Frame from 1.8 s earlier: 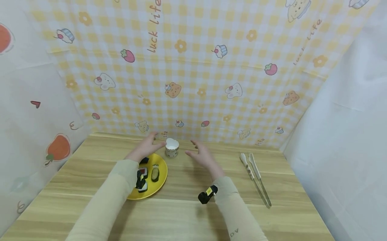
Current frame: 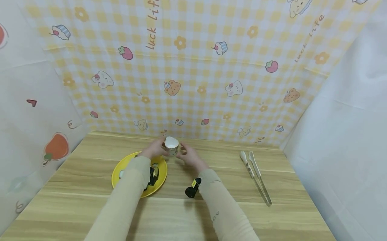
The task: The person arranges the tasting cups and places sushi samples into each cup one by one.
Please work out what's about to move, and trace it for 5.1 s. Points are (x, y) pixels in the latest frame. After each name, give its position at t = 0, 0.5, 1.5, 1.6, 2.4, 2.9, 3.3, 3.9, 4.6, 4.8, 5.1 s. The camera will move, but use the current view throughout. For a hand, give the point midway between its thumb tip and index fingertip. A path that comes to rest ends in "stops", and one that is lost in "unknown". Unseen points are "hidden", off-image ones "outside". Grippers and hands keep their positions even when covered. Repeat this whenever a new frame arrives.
stack of patterned paper tasting cups: (171, 147) (172, 148) (176, 149) (176, 149) (179, 149) (180, 151) (181, 154) (181, 159) (182, 165) (181, 167) (181, 170)
left hand: (166, 148) (168, 150) (172, 152) (172, 152) (175, 151) (177, 153) (179, 155) (179, 161) (179, 168) (179, 169) (178, 172)
right hand: (175, 149) (172, 149) (177, 149) (177, 149) (180, 150) (181, 152) (182, 155) (182, 160) (184, 165) (184, 166) (184, 171)

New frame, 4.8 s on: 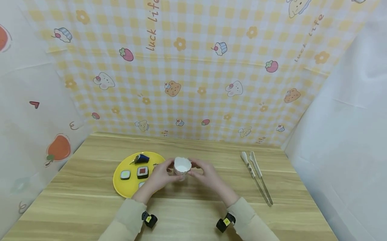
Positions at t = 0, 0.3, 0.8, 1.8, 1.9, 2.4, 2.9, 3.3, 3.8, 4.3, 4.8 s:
stack of patterned paper tasting cups: (182, 167) (182, 170) (180, 173) (177, 174) stops
patterned paper tasting cup: hidden hidden hidden hidden hidden hidden hidden hidden (176, 172) (176, 168) (179, 162)
left hand: (180, 170) (179, 172) (178, 175) (176, 176) stops
right hand: (185, 167) (185, 172) (183, 175) (178, 183) (178, 183) (178, 183) (177, 183) (176, 183) (176, 182) (176, 178) (178, 171)

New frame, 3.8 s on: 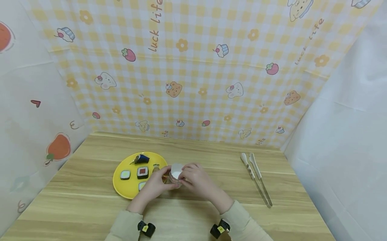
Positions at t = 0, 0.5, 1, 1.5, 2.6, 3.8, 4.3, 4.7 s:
patterned paper tasting cup: (177, 172) (176, 169) (179, 162) (183, 156) (187, 157) (186, 161) stops
right hand: (176, 183) (176, 179) (179, 171) (183, 164) (184, 164) (183, 167) stops

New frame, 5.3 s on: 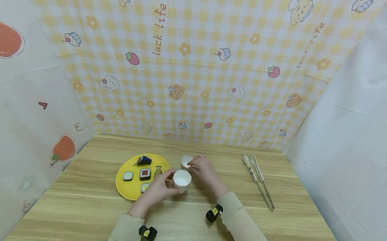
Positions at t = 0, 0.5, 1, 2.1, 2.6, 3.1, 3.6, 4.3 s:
right hand: (185, 168) (186, 168) (184, 170) (180, 188) stops

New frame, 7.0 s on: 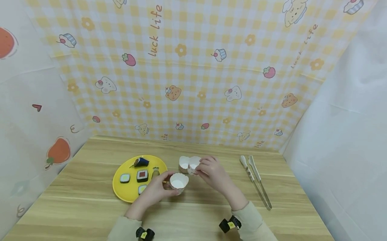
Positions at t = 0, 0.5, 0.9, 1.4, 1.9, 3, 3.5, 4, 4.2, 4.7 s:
patterned paper tasting cup: (195, 165) (200, 164) (203, 163) (205, 164) stops
right hand: (193, 174) (197, 172) (200, 171) stops

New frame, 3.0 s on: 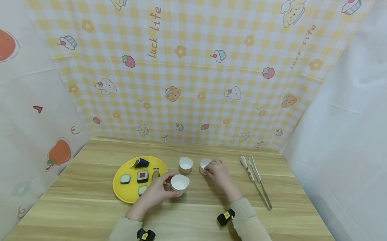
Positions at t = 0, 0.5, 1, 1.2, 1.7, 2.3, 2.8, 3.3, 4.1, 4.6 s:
right hand: (202, 172) (202, 172) (203, 171) (203, 171) (202, 171) (198, 173) (192, 181) (188, 188) (185, 191) (185, 192)

